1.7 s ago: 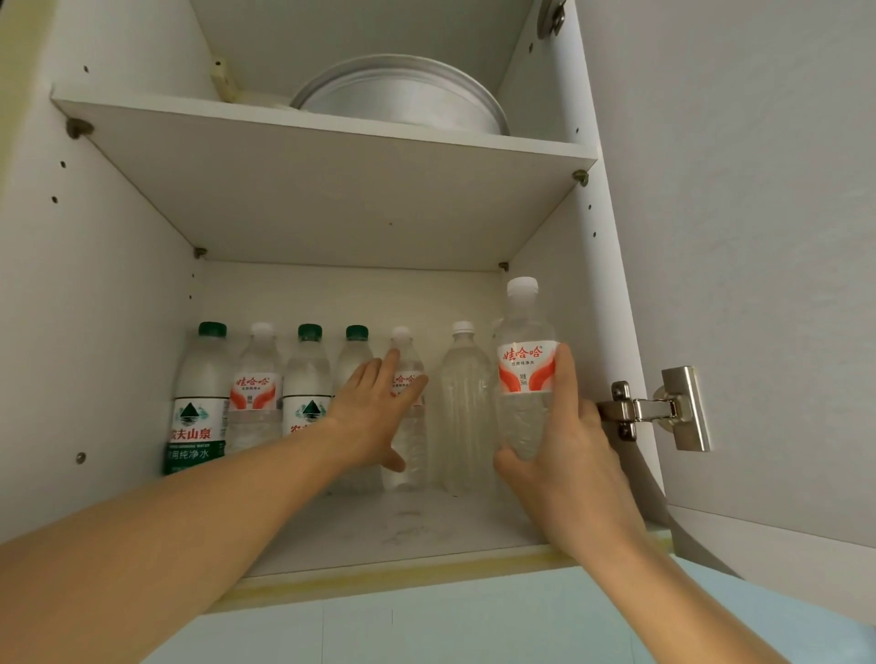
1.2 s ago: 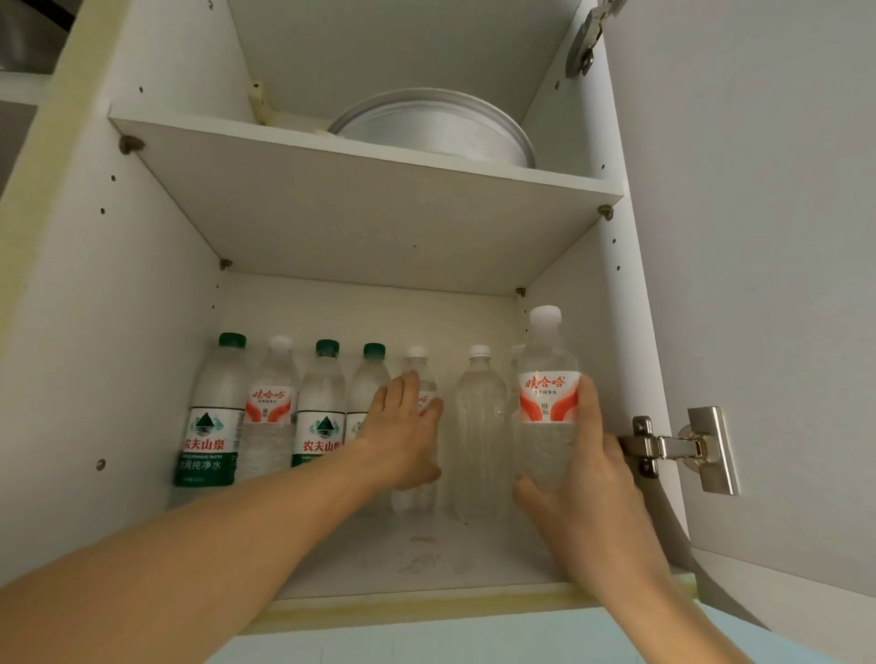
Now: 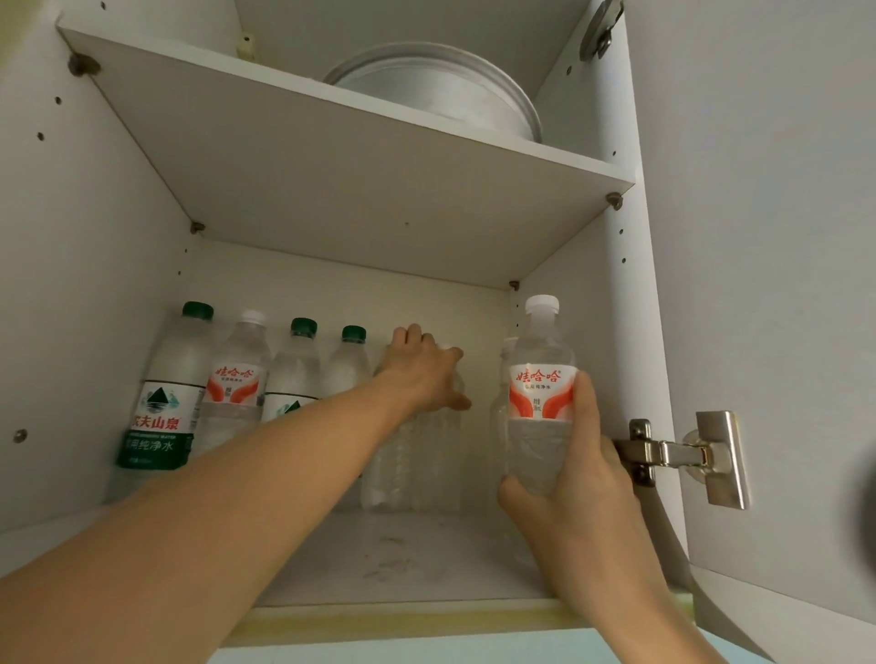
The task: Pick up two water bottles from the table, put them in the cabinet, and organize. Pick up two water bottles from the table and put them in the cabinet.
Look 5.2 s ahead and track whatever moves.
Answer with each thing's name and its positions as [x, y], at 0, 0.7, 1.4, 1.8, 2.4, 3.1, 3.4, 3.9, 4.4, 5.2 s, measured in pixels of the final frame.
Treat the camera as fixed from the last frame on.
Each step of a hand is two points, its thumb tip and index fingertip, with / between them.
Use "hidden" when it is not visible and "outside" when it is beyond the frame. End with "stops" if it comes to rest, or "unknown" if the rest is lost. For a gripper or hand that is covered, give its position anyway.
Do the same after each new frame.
white-capped bottle with red label: [542, 422] [480, 421] [338, 415] [334, 417] [286, 413] [290, 387] stops
clear unlabelled wide-necked bottle: [508, 383] [508, 383] [494, 436] [484, 438] [480, 440] [465, 469] stops
left hand: [471, 401]/[452, 353] [520, 348]/[484, 318] [368, 392]/[338, 283] [354, 387]/[322, 281] [319, 387]/[277, 282] [157, 546]/[178, 442] outside unknown
right hand: [504, 481]/[582, 368] [448, 478]/[493, 380] [481, 477]/[513, 369] [470, 479]/[500, 413] [486, 442]/[488, 395] outside outside unknown

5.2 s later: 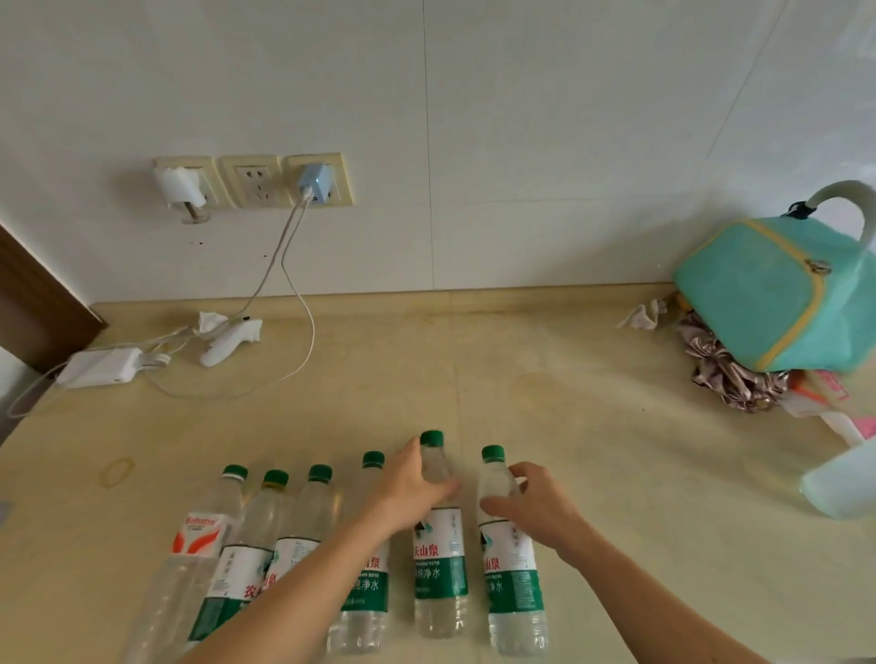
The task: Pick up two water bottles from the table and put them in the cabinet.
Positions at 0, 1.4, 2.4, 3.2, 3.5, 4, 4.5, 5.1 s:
green-label water bottle: [439, 539] [441, 436] outside hidden hidden hidden hidden hidden
green-label water bottle: [508, 552] [501, 429] outside hidden hidden hidden hidden hidden
left hand: [463, 478]/[430, 442] [467, 482]/[442, 438] [436, 95]/[383, 10] unknown
right hand: [482, 503]/[503, 474] [481, 481]/[505, 430] [498, 123]/[564, 38] unknown

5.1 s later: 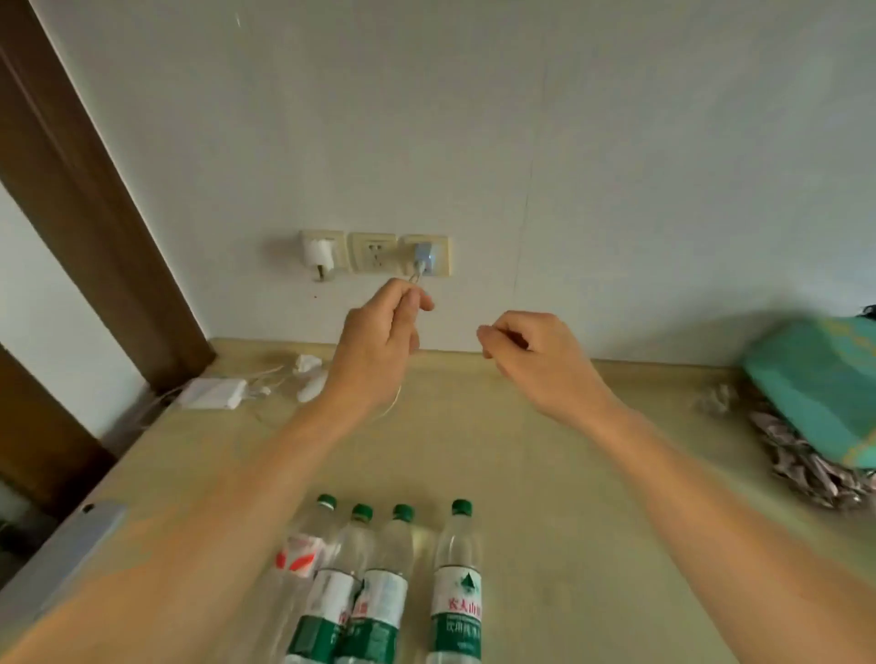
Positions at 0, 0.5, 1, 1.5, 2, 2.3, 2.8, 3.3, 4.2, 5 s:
green-label water bottle: [381, 591] [381, 591] [416, 617] [491, 637] [487, 622] [484, 520] [483, 495] [480, 497] [496, 308] outside
green-label water bottle: [457, 589] [457, 589] [457, 589] [547, 601] [554, 599] [567, 517] [574, 499] [572, 500] [657, 330] outside
left hand: [409, 294]/[425, 312] [399, 516]/[396, 505] [430, 545]/[427, 507] [521, 587]/[479, 542] [512, 571]/[488, 538] [506, 504]/[474, 458] [500, 506]/[482, 452] [507, 531]/[473, 481] [532, 345]/[497, 294] outside
right hand: [483, 331]/[492, 361] [459, 513]/[465, 518] [488, 560]/[519, 541] [529, 567]/[552, 550] [529, 573]/[549, 551] [544, 521]/[572, 475] [548, 519]/[584, 472] [544, 552]/[573, 499] [600, 379]/[631, 339] outside

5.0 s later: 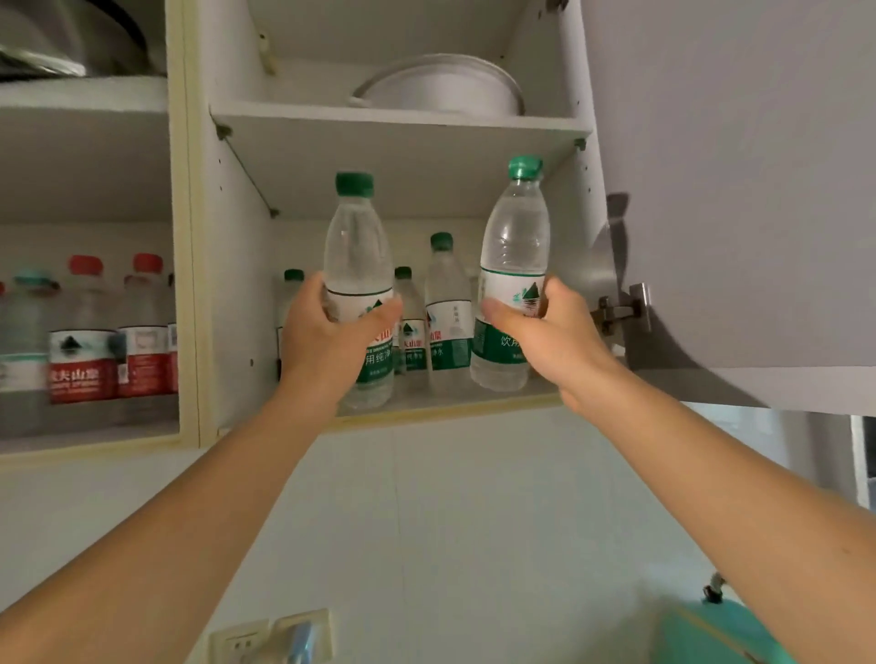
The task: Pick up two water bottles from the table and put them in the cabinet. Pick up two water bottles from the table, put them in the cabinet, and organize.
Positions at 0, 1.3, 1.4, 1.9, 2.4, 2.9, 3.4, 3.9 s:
green-label water bottle: [359, 292] [368, 320] stops
green-label water bottle: [511, 277] [505, 313] stops
left hand: [399, 295]/[361, 276] [374, 314]/[349, 310] [355, 302]/[328, 291] [241, 543]/[235, 524] outside outside outside outside
right hand: [481, 302]/[502, 277] [512, 331]/[528, 290] [489, 344]/[499, 292] [321, 587]/[303, 536] outside outside outside outside

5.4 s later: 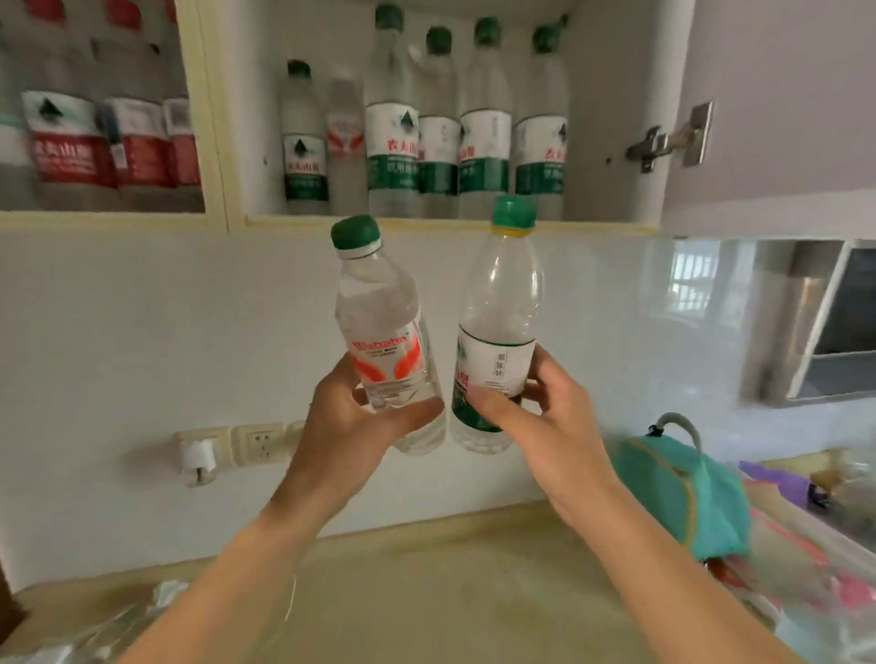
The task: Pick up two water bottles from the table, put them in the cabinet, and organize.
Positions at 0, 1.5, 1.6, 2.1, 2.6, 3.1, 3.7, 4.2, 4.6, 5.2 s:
green-label water bottle: [438, 133] [438, 133] [438, 133] [438, 133] [438, 133] [443, 138] [392, 133] [364, 129] [350, 133] [348, 134]
green-label water bottle: [391, 120] [391, 120] [391, 120] [391, 120] [398, 123] [363, 128] [323, 130] [311, 125] [294, 123] [298, 128]
green-capped bottle with red label: [389, 340] [512, 137] stops
green-label bottle with yellow neck ring: [495, 333] [603, 140] stops
left hand: [444, 405]/[413, 357] [542, 159]/[504, 127] [543, 158]/[504, 126] [539, 159]/[526, 126] [449, 155]/[372, 77] [394, 176]/[368, 112] [355, 178]/[319, 128] [360, 167]/[310, 71] [298, 188]/[312, 85] [304, 189]/[312, 91]
right hand: [470, 394]/[485, 350] [588, 191]/[626, 136] [592, 194]/[626, 137] [575, 191]/[599, 128] [444, 150]/[461, 83] [422, 176]/[467, 94] [384, 176]/[397, 130] [364, 173]/[363, 138] [346, 177]/[353, 154] [340, 177]/[355, 162]

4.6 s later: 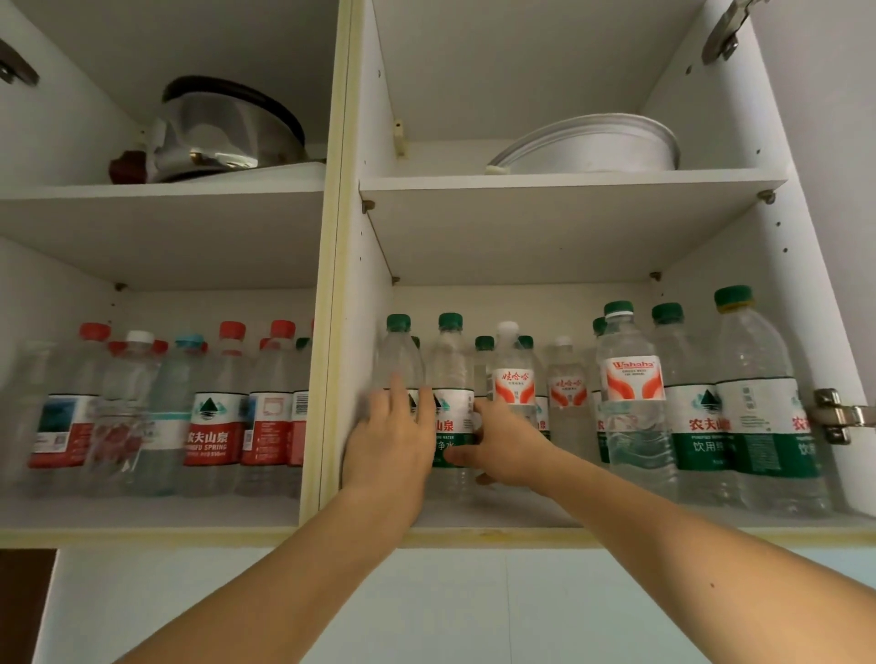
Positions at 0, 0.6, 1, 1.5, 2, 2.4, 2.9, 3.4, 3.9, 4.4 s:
white-capped bottle with red label: [512, 394] [512, 394] [512, 405] [510, 408] [502, 408] stops
green-label bottle with yellow neck ring: [762, 404] [762, 404] [762, 404] [762, 404] [762, 404] [762, 404] [762, 404] [752, 395] [748, 405] [743, 356]
left hand: [394, 470]/[417, 375] [402, 463]/[417, 375] [472, 459]/[459, 354] [475, 472]/[458, 362] [474, 475]/[459, 367] [477, 472]/[460, 365] [542, 408]/[502, 332] [681, 412]/[595, 344] [690, 425]/[648, 405] [713, 421]/[674, 400]
right hand: [445, 454]/[452, 425] [438, 450]/[454, 431] [501, 429]/[522, 397] [507, 455]/[513, 424] [503, 452]/[500, 432] [493, 449]/[492, 434] [641, 393]/[629, 378] [731, 428]/[756, 345] [725, 390]/[769, 326] [711, 342]/[739, 298]

